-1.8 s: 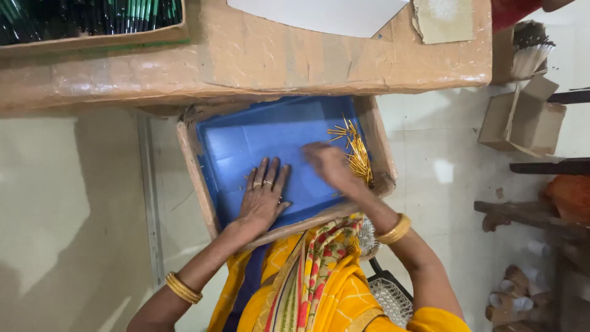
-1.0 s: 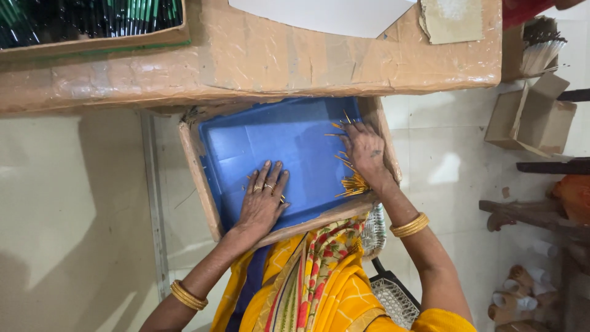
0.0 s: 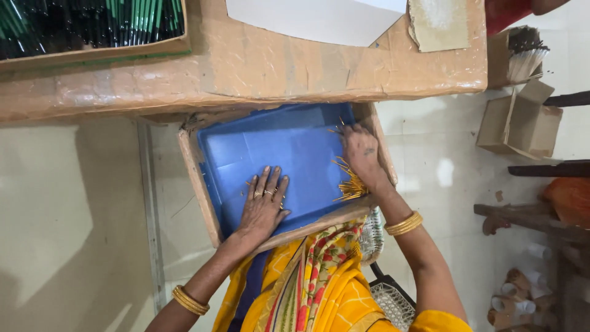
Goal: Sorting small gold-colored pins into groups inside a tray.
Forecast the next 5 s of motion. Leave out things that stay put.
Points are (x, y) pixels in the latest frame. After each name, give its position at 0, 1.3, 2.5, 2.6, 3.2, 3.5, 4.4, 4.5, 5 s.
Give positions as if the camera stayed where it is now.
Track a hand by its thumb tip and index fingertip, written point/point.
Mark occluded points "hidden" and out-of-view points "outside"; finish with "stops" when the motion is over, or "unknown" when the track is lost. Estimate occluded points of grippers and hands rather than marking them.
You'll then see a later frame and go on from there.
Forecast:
left hand: (289, 212)/(286, 177) (280, 219)/(285, 185) (288, 204)/(274, 165) (290, 208)/(283, 171) stops
right hand: (342, 135)/(343, 132) (341, 129)/(341, 127) (287, 172)/(280, 164) (312, 153)/(308, 148) (336, 129)/(339, 126) (333, 126)/(336, 123) (310, 143)/(312, 136) (307, 149)/(309, 139) (323, 161)/(322, 154)

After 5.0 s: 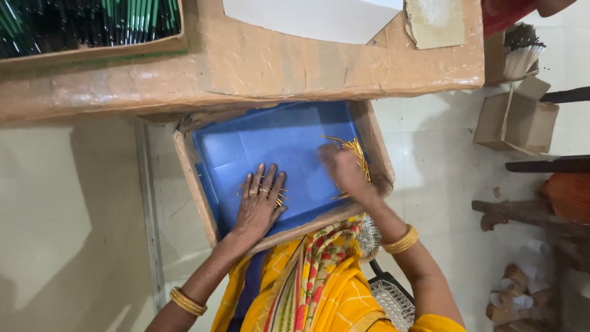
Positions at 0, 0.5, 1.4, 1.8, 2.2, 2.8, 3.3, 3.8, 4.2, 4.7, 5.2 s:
bunch of gold pins: (358, 161) (358, 161) (358, 161) (369, 164) (350, 130) (340, 132) stops
left hand: (285, 208)/(282, 174) (284, 209)/(284, 177) (343, 326)/(382, 284) (310, 213)/(320, 188) (287, 212)/(293, 191) (278, 211)/(284, 192) (278, 206)/(283, 192) (276, 208)/(282, 190) (285, 208)/(280, 178) (280, 213)/(282, 188) (279, 211)/(281, 190)
right hand: (322, 159)/(321, 152) (330, 147)/(331, 140) (348, 205)/(349, 200) (350, 190)/(347, 177) (343, 157)/(340, 142) (324, 158)/(326, 150) (327, 157)/(321, 148) (332, 167)/(324, 163) (293, 188)/(287, 181) (327, 151)/(323, 146) (332, 147)/(326, 141)

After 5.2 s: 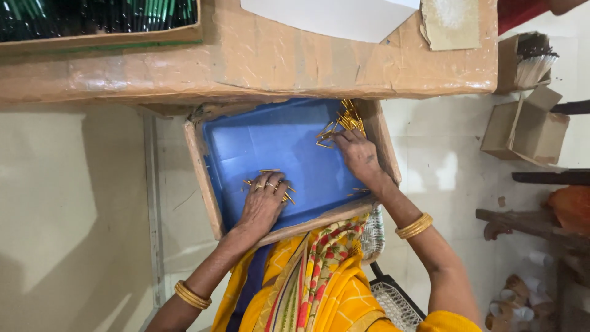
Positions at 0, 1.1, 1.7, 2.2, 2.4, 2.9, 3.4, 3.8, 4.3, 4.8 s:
left hand: (284, 205)/(288, 183) (290, 206)/(293, 176) (284, 201)/(289, 185) (285, 203)/(289, 186) (284, 202)/(289, 185) (286, 204)/(290, 178) (291, 195)/(287, 184) stops
right hand: (340, 143)/(334, 137) (317, 173)/(308, 164) (343, 151)/(337, 144) (323, 148)/(319, 140) (325, 150)/(322, 142) (322, 155)/(324, 150) (301, 187)/(295, 177) (337, 141)/(326, 136) (329, 141)/(330, 135) (330, 146)/(319, 140)

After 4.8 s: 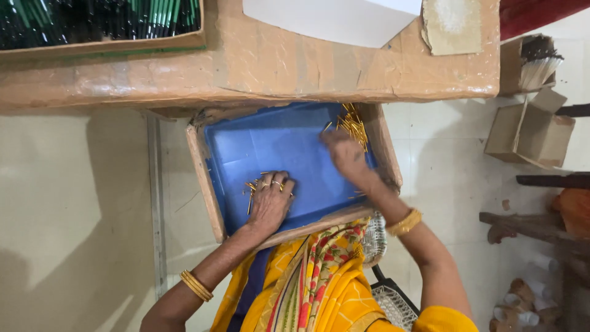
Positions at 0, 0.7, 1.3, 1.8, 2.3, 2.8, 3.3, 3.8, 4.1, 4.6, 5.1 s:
left hand: (292, 198)/(291, 184) (293, 197)/(290, 184) (290, 197)/(288, 184) (290, 198)/(288, 184) (293, 197)/(288, 172) (290, 197)/(289, 180) (290, 197)/(288, 181) (290, 198)/(289, 183) (290, 198)/(289, 182) (298, 197)/(290, 167) (294, 198)/(293, 181)
right hand: (330, 148)/(319, 142) (361, 187)/(356, 180) (363, 173)/(359, 164) (363, 177)/(364, 171) (299, 187)/(299, 178) (357, 183)/(354, 179) (347, 137)/(353, 138) (343, 138)/(347, 135) (343, 136)/(343, 133) (312, 165)/(317, 162) (347, 131)/(345, 130)

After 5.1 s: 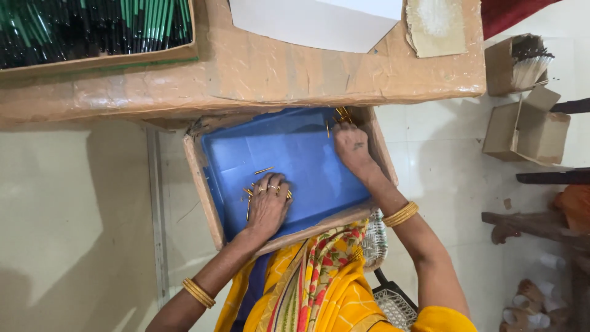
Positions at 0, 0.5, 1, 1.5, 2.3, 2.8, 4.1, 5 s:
left hand: (291, 202)/(289, 185) (290, 201)/(283, 183) (290, 200)/(283, 170) (293, 201)/(288, 177) (294, 201)/(285, 173) (291, 201)/(287, 183) (290, 201)/(284, 172) (278, 187)/(284, 179)
right hand: (340, 134)/(339, 133) (327, 130)/(330, 126) (314, 149)/(314, 144) (330, 160)/(331, 152) (297, 183)/(293, 179) (339, 132)/(341, 128) (303, 165)/(299, 160) (312, 176)/(305, 163)

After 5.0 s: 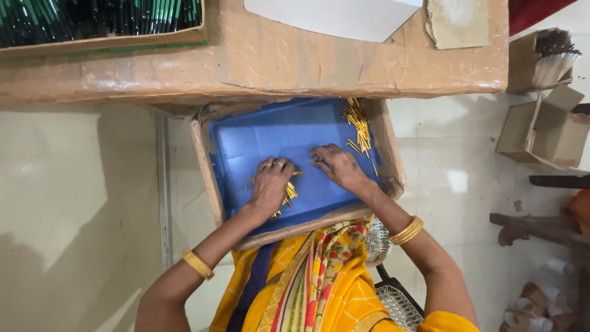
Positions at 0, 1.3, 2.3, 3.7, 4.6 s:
bunch of gold pins: (280, 194) (280, 194) (251, 202) stops
left hand: (284, 177)/(290, 169) (275, 175)/(278, 169) (276, 193)/(283, 185) (312, 168)/(292, 135) (294, 173)/(292, 161)
right hand: (319, 167)/(312, 154) (290, 178)/(291, 171) (303, 177)/(301, 171) (328, 130)/(324, 126) (330, 137)/(330, 130)

